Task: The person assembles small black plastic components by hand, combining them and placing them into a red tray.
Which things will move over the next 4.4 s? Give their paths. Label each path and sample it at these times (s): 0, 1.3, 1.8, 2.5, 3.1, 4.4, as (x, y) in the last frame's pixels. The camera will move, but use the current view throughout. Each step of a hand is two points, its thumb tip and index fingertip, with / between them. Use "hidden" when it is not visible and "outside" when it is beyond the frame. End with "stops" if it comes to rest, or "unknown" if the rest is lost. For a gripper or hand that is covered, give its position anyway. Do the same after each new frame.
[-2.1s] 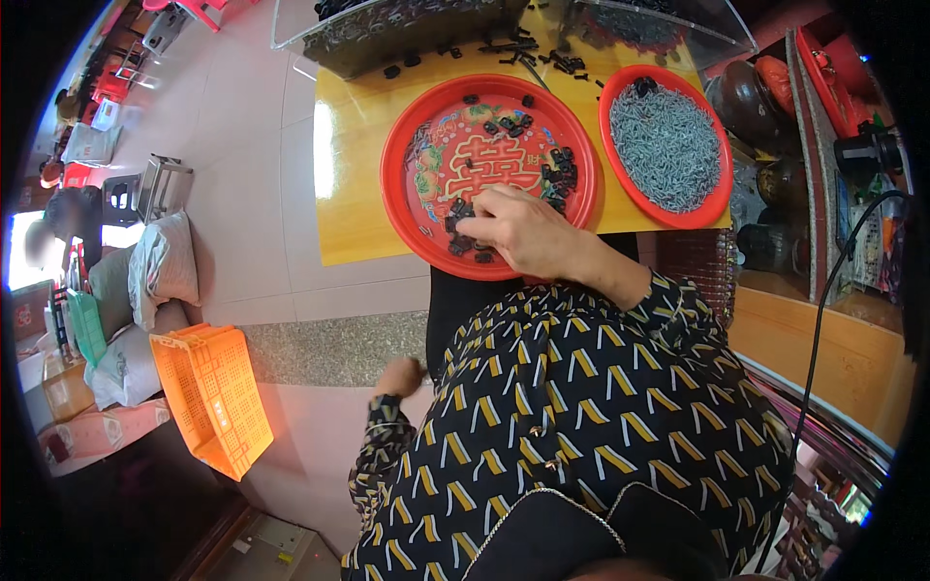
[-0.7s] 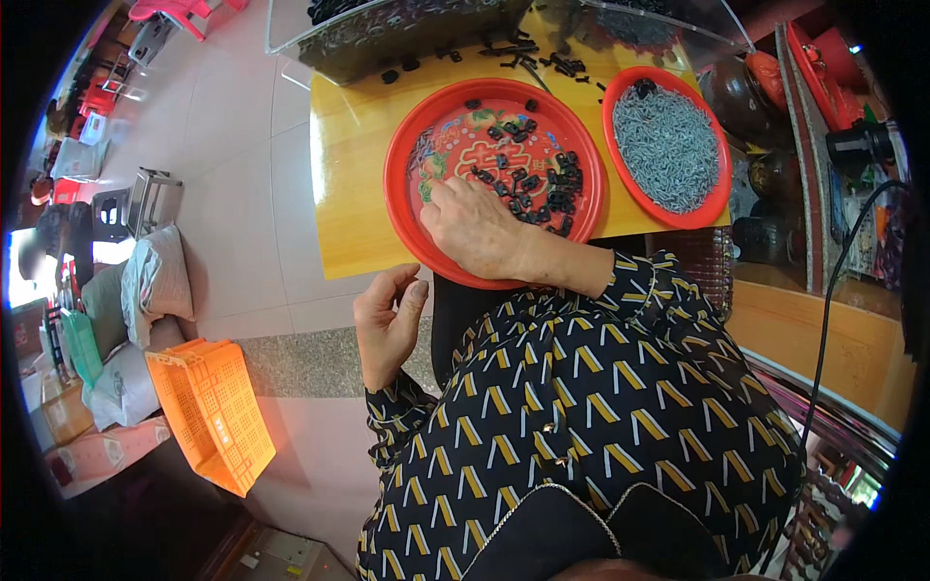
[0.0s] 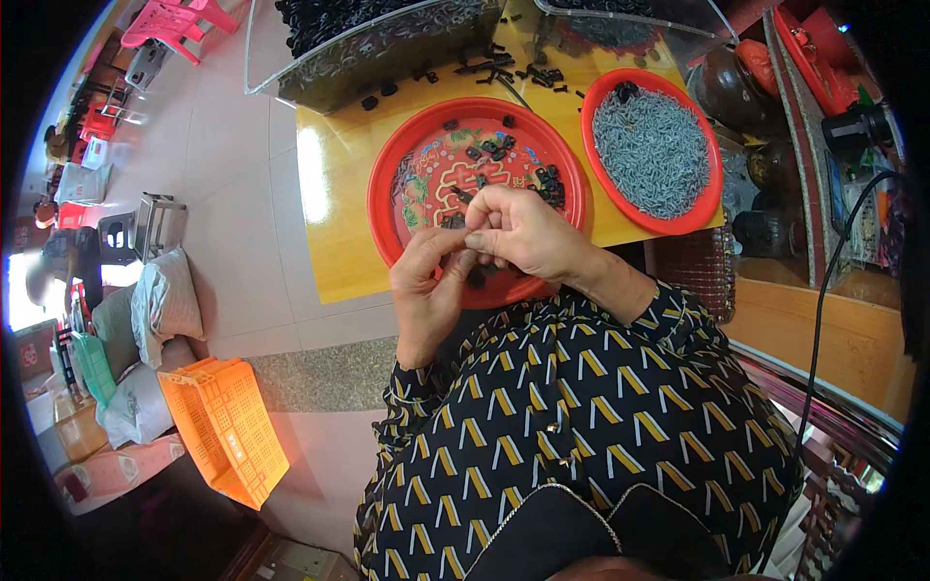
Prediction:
small black plastic plunger: hidden (510, 214) (501, 228) (503, 235) (507, 223) (537, 207)
left hand: (471, 252)/(469, 237) (479, 231)/(484, 220) (480, 235)/(487, 223) (490, 243)/(492, 234) (499, 235)/(500, 221) (491, 224)/(490, 199)
right hand: (467, 239)/(471, 229) (520, 211)/(507, 203) (510, 231)/(501, 222) (509, 241)/(508, 234) (514, 226)/(511, 220) (546, 202)/(537, 195)

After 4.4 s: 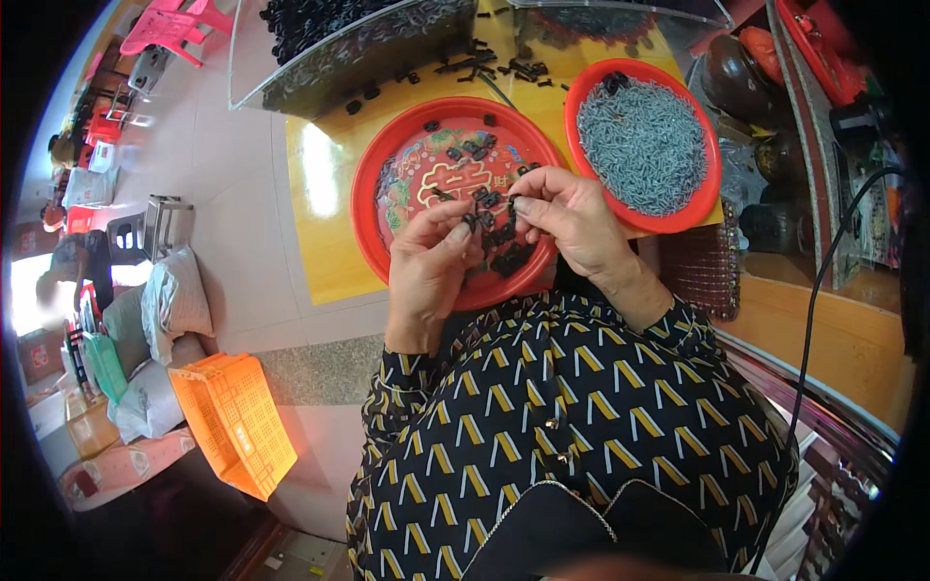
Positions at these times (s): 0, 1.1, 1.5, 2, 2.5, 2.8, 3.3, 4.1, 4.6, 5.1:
small black plastic plunger: (513, 208) (470, 233) (469, 231) (486, 227) (484, 235) (486, 234) (485, 232) (481, 247) stops
black plastic cord lock body: (471, 221) (459, 239) (464, 238) (463, 244) (468, 242) (469, 242) (469, 241) (473, 250) stops
left hand: (467, 227)/(466, 202) (450, 240)/(457, 229) (457, 243)/(461, 225) (462, 254)/(461, 225) (463, 255)/(463, 225) (468, 256)/(464, 226) (468, 254)/(463, 223) (475, 263)/(470, 234) stops
right hand: (521, 203)/(514, 195) (479, 234)/(473, 227) (479, 232)/(473, 225) (490, 236)/(488, 224) (488, 244)/(489, 231) (490, 243)/(492, 233) (488, 242)/(491, 232) (483, 250)/(482, 240) stops

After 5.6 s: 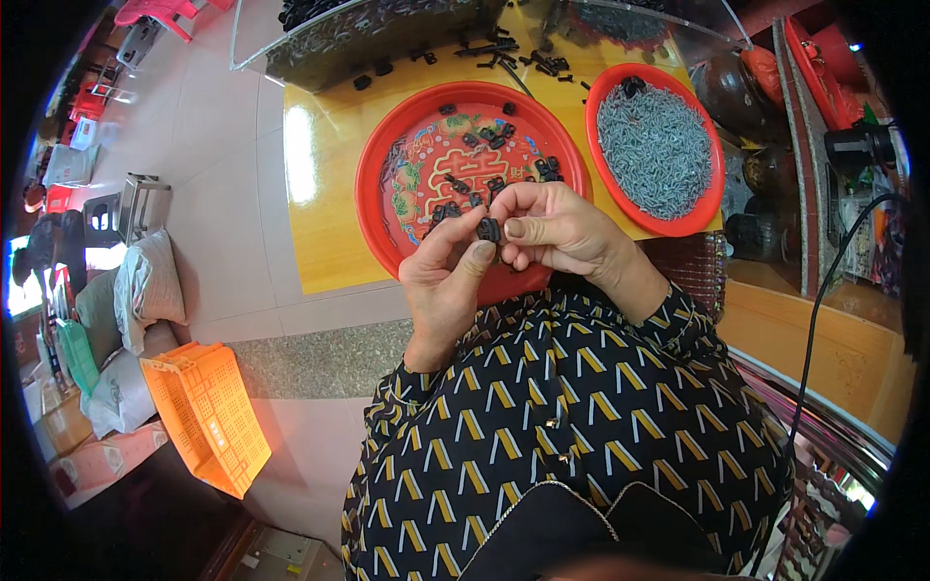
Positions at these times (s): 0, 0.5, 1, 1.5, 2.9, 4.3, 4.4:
left hand: (491, 246)/(482, 211) (492, 247)/(479, 210) (497, 259)/(478, 213) (401, 261)/(379, 243) (409, 262)/(390, 246) (406, 239)/(412, 225) (407, 239)/(414, 225)
right hand: (510, 223)/(500, 218) (510, 214)/(500, 219) (504, 221)/(508, 232) (560, 129)/(553, 108) (537, 194)/(528, 187) (498, 214)/(496, 205) (499, 214)/(498, 205)

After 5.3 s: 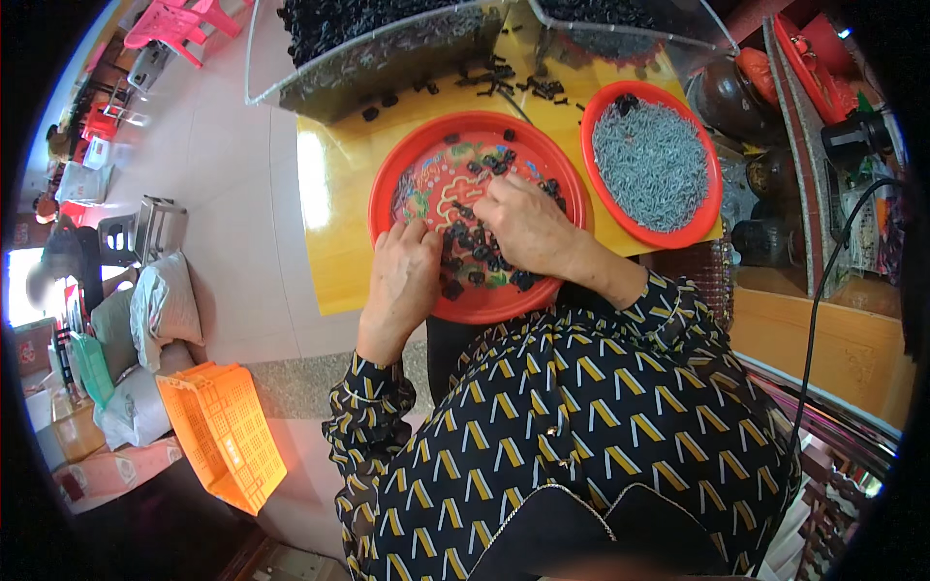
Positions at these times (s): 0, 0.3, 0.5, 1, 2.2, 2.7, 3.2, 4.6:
small black plastic plunger: hidden hidden hidden hidden (498, 234) (494, 246) (490, 253) (544, 217)
left hand: (430, 260)/(432, 249) (432, 258)/(435, 247) (432, 262)/(434, 256) (430, 253)/(429, 240) (463, 246)/(456, 226) (464, 250)/(455, 231) (466, 255)/(458, 236) (471, 263)/(467, 249)
right hand: (497, 220)/(491, 216) (492, 223)/(484, 212) (493, 223)/(485, 213) (515, 236)/(505, 216) (504, 235)/(496, 223) (502, 246)/(496, 246) (497, 254)/(490, 244) (550, 216)/(544, 210)

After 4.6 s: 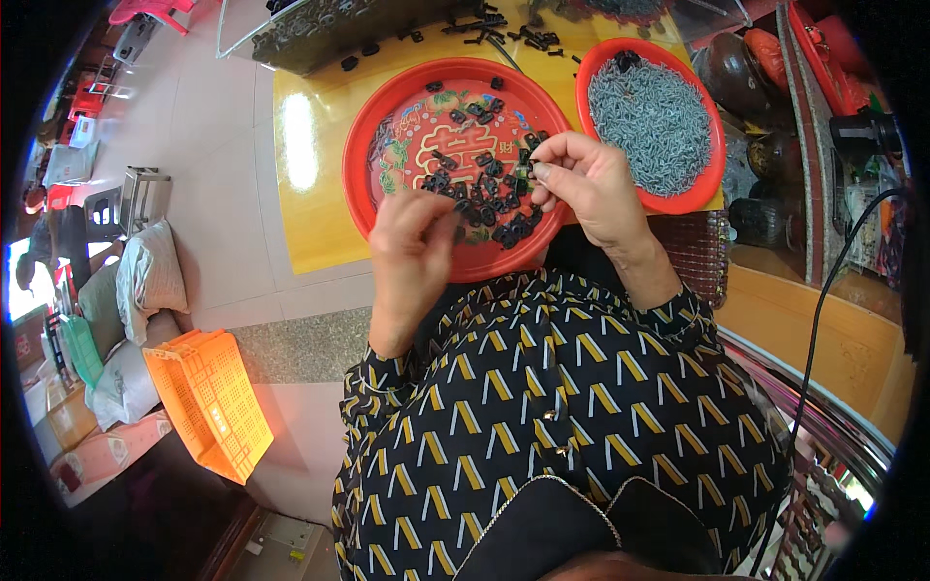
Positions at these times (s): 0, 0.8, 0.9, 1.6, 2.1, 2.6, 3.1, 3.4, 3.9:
small black plastic plunger: (532, 168) (512, 190) (499, 191) (475, 199) (478, 202) (493, 191) (471, 203) stops
black plastic cord lock body: hidden (463, 199) (462, 198) (465, 213) (442, 211) (433, 213) (444, 220) (451, 217) (462, 216)
left hand: (451, 216)/(447, 200) (451, 197)/(462, 185) (447, 199)/(458, 183) (462, 222)/(467, 201) (441, 219)/(433, 196) (433, 220)/(426, 200) (442, 231)/(439, 199) (451, 233)/(446, 198) (464, 233)/(457, 200)
right hand: (538, 168)/(532, 161) (522, 186)/(515, 180) (510, 191)/(501, 185) (487, 199)/(477, 195) (488, 202)/(483, 199) (497, 188)/(497, 189) (478, 207)/(477, 201) stops

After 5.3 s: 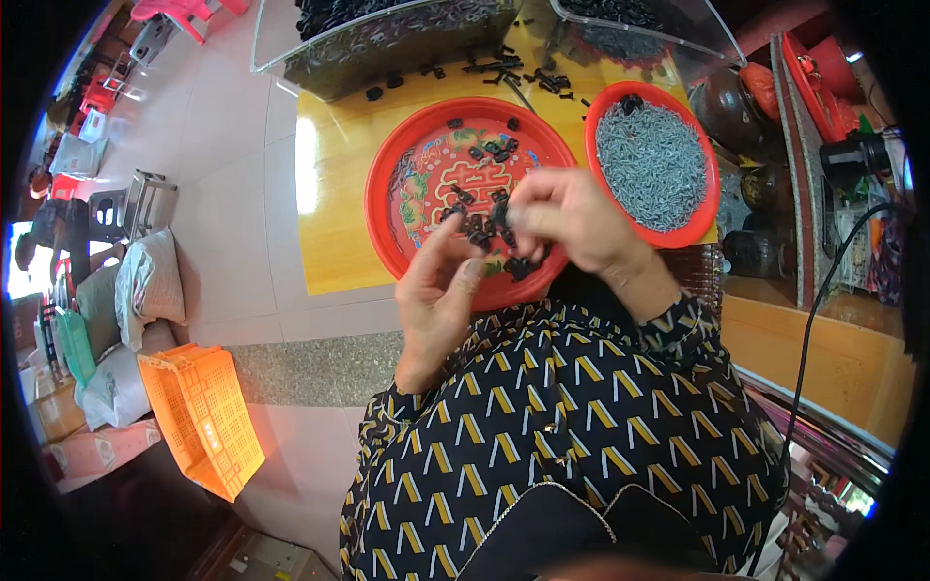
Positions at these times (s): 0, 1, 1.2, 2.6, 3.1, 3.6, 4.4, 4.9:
small black plastic plunger: hidden hidden (489, 213) (513, 222) stops
left hand: (475, 261)/(458, 223) (414, 259)/(407, 242) (413, 253)/(415, 234) (408, 205)/(407, 196) (393, 191)/(401, 182) (386, 197)/(385, 182) (405, 199)/(393, 182) (411, 203)/(404, 189)
right hand: (521, 201)/(521, 206) (491, 220)/(488, 210) (501, 213)/(500, 203) (521, 227)/(529, 216) stops

